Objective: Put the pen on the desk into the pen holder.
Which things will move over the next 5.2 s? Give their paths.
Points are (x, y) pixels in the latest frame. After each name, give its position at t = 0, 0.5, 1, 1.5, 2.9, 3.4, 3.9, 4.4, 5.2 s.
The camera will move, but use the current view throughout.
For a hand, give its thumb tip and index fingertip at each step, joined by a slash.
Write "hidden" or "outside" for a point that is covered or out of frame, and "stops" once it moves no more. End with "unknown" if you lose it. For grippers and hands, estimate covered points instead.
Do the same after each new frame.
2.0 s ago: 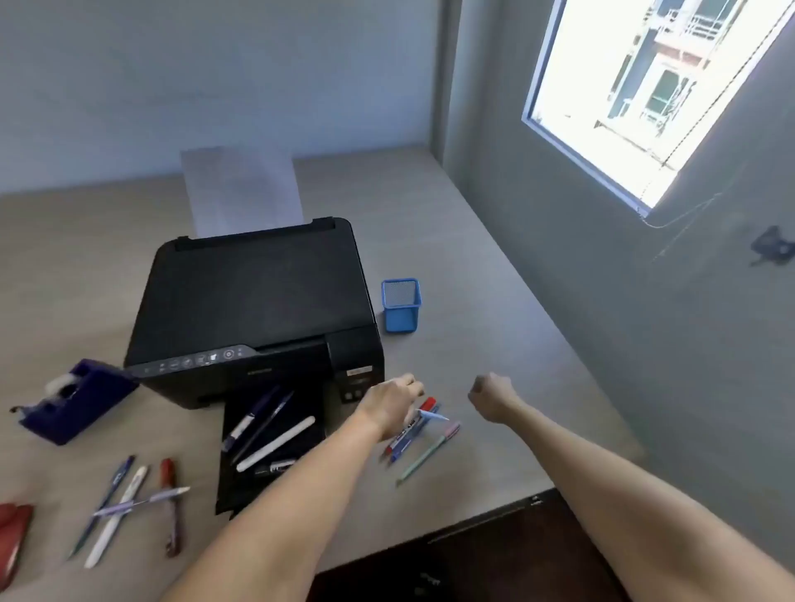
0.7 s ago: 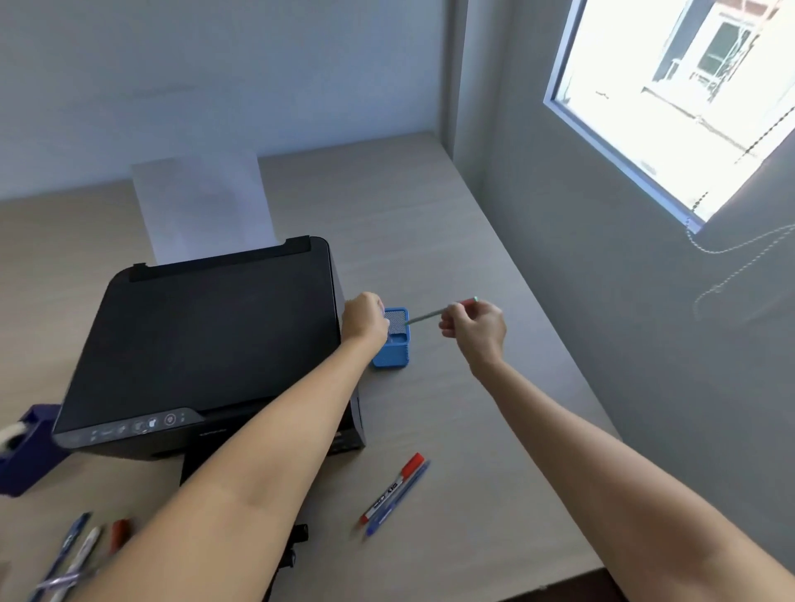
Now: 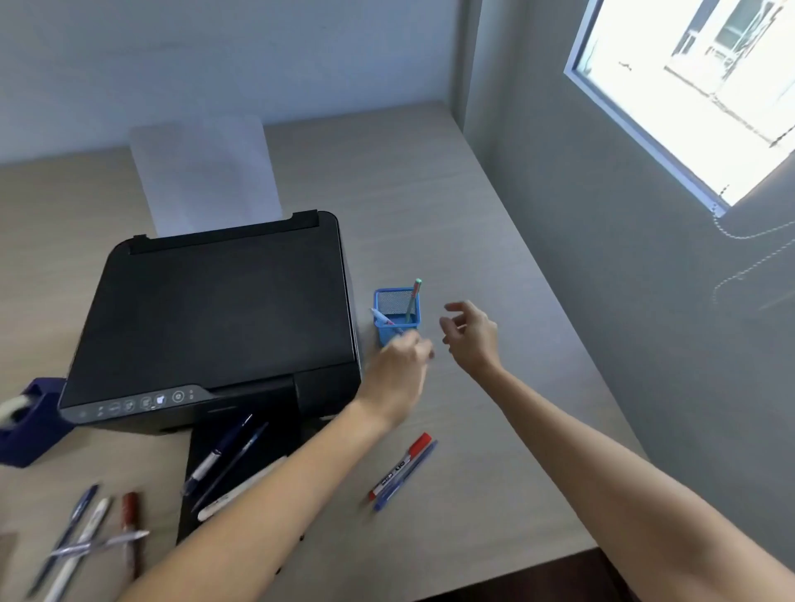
red-capped marker: (400, 467) (416, 441) (384, 285) hidden (387, 321) stops
blue ballpoint pen: (407, 474) (416, 489) (441, 383) (421, 308) hidden hidden hidden hidden hidden
blue and white marker: (217, 454) (217, 454) hidden hidden (196, 471) (322, 297) hidden hidden hidden
black marker: (279, 520) (279, 520) (279, 520) (279, 520) (246, 519) (424, 314) (418, 311) (410, 316) (395, 326)
slim dark blue pen: (231, 465) (231, 465) (231, 465) (231, 465) (231, 465) (231, 465) (231, 465) (231, 465) (130, 502)
left hand: (422, 360)/(430, 353) (400, 450)/(403, 437) (385, 280)/(380, 261) (378, 308)/(386, 299) (150, 496)/(154, 490) (287, 309)/(285, 300) (367, 296)/(378, 294) (264, 358)/(266, 359) (98, 545)/(120, 527)
right hand: (445, 320)/(445, 312) (440, 446)/(456, 463) (458, 367)/(453, 374) (423, 301)/(420, 304) (282, 504)/(278, 500) (449, 321)/(454, 314) (431, 312)/(427, 312) (358, 335)/(354, 335) (252, 482)/(254, 485)

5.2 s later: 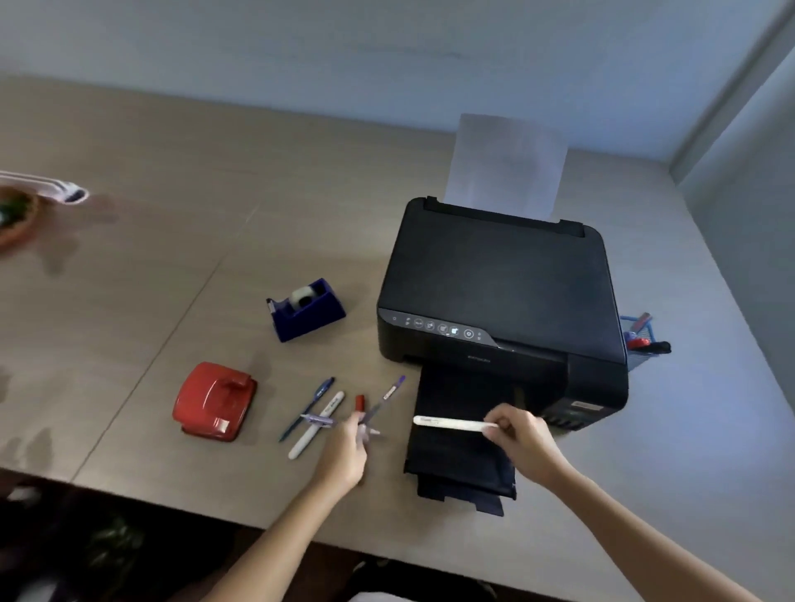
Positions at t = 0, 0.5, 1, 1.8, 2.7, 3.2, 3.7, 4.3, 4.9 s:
slim dark blue pen: (381, 401) (306, 386) (283, 388) (612, 274) hidden hidden hidden hidden hidden
white pen: (457, 425) (393, 422) (390, 426) (703, 330) hidden hidden hidden hidden hidden
blue grip pen: (307, 410) (310, 403) (292, 384) (620, 284) hidden hidden hidden hidden hidden
translucent purple pen: (325, 422) (325, 422) (316, 399) outside (671, 316) hidden hidden hidden hidden
white pen: (317, 425) (317, 425) (317, 425) hidden hidden hidden (329, 412) (298, 393) (647, 279)
red-capped marker: (360, 407) (360, 407) (360, 407) (360, 407) (360, 407) (360, 407) (355, 439) (358, 390) (790, 296)
left hand: (360, 423)/(368, 417) (302, 420)/(284, 413) (268, 431)/(267, 414) (585, 280)/(581, 285) (614, 303)/(620, 305) (561, 269)/(568, 254) (327, 420)/(320, 402) (299, 382)/(293, 374) (659, 264)/(655, 255)
right hand: (487, 428)/(489, 430) (353, 397)/(362, 408) (333, 406)/(336, 412) (790, 274)/(773, 280) (648, 317)/(641, 316) (645, 238)/(638, 229) (362, 400)/(362, 393) (357, 375)/(362, 361) (752, 295)/(794, 279)

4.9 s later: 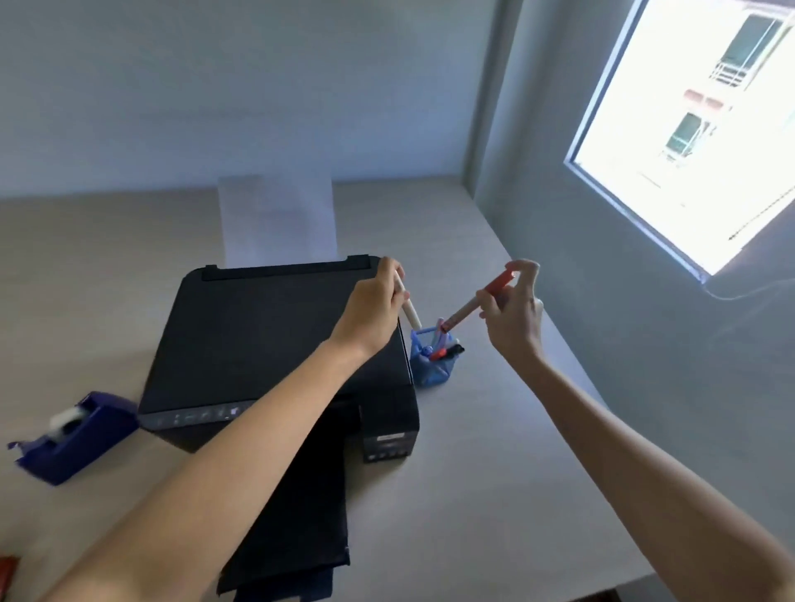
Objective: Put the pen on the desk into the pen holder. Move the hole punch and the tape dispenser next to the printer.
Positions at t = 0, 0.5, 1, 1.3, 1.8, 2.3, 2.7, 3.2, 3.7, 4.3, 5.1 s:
white pen: (406, 302) (437, 334) (432, 335) hidden hidden hidden hidden hidden hidden hidden (424, 311)
red-capped marker: (477, 300) (460, 333) (450, 309) stops
red hole punch: (6, 576) (6, 576) (6, 576) (6, 576) (6, 576) (6, 576) (6, 576) outside outside (325, 315) (441, 391)
dark blue tape dispenser: (75, 438) (75, 438) (75, 438) (75, 438) (75, 438) (75, 438) (75, 438) (84, 433) (33, 417) (386, 226) (494, 338)
blue mesh pen holder: (432, 359) (432, 359) (436, 351) (438, 339) (436, 329) (434, 337) stops
left hand: (403, 289)/(398, 281) (430, 319)/(431, 319) (438, 339)/(432, 325) (435, 333)/(425, 328) (426, 309)/(424, 302) (329, 279)/(326, 262) outside outside outside (298, 304)/(308, 300) (443, 370)/(440, 374)
right hand: (486, 294)/(506, 274) (467, 329)/(465, 311) (436, 376)/(465, 322) (442, 356)/(448, 320) (447, 347)/(454, 305) (395, 283)/(381, 248) (139, 376)/(117, 350) (118, 431)/(107, 398) (33, 429)/(44, 397) (392, 234)/(416, 224) (492, 345)/(510, 345)

